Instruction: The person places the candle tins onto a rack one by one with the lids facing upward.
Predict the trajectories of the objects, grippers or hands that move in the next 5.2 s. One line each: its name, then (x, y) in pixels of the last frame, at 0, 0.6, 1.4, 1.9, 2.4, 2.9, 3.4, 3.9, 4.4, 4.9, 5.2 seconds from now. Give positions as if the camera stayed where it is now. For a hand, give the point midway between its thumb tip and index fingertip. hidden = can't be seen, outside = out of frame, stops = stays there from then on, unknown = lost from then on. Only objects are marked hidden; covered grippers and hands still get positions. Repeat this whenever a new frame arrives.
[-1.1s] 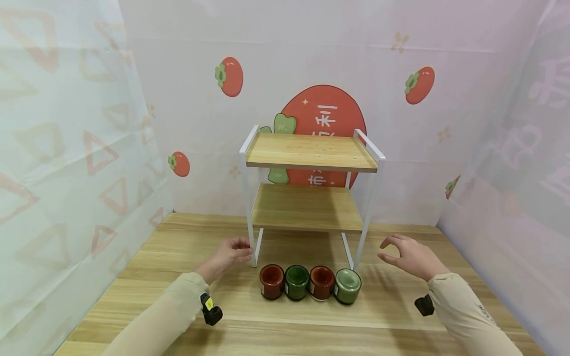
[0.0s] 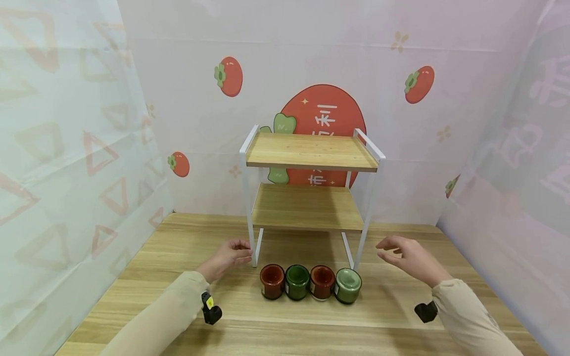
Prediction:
right hand: (379, 252) (365, 256) (353, 277) (351, 281) (349, 284) stops

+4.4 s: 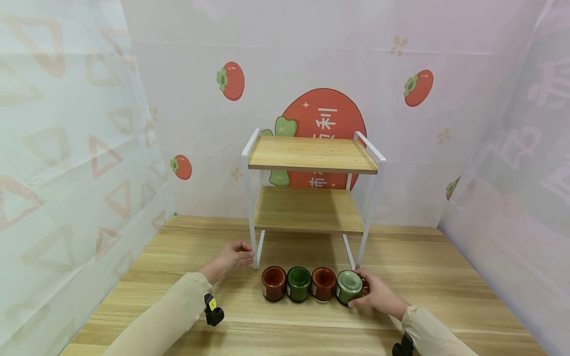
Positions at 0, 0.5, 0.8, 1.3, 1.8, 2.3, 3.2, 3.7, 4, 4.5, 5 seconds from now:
green candle jar with black lid: (349, 288) (348, 287) (349, 287) (363, 261) (359, 257) (356, 260) (351, 255) (353, 240) (356, 221) (354, 187) (346, 145)
right hand: (350, 291) (349, 292) (350, 290) (363, 264) (357, 256) (355, 254) (353, 251) (356, 235) (359, 217) (358, 180) (348, 136)

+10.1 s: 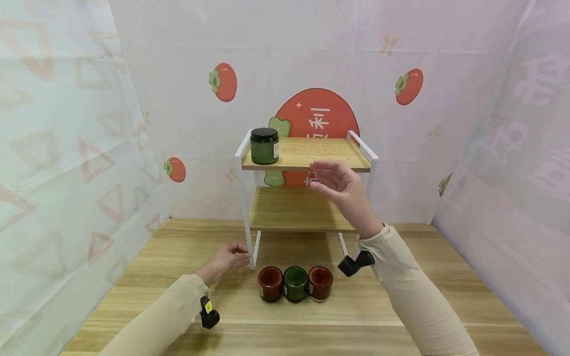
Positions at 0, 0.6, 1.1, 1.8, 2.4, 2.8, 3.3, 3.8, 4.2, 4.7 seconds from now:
right hand: (314, 175) (322, 211) (318, 237) (321, 266) (322, 275) (322, 279) (320, 284) stops

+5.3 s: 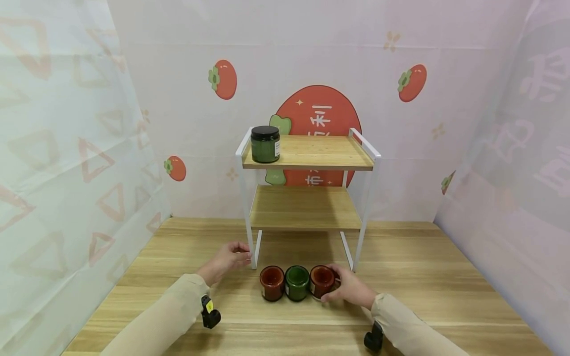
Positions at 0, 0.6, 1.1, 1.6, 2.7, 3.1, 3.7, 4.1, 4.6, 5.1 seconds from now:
amber candle jar with silver lid: (322, 282) (322, 282) (325, 275) (333, 252) (329, 254) (328, 243) (332, 225) (329, 204) (322, 175) (309, 135)
right hand: (320, 286) (320, 286) (326, 276) (328, 251) (328, 249) (328, 238) (332, 218) (329, 195) (322, 163) (309, 123)

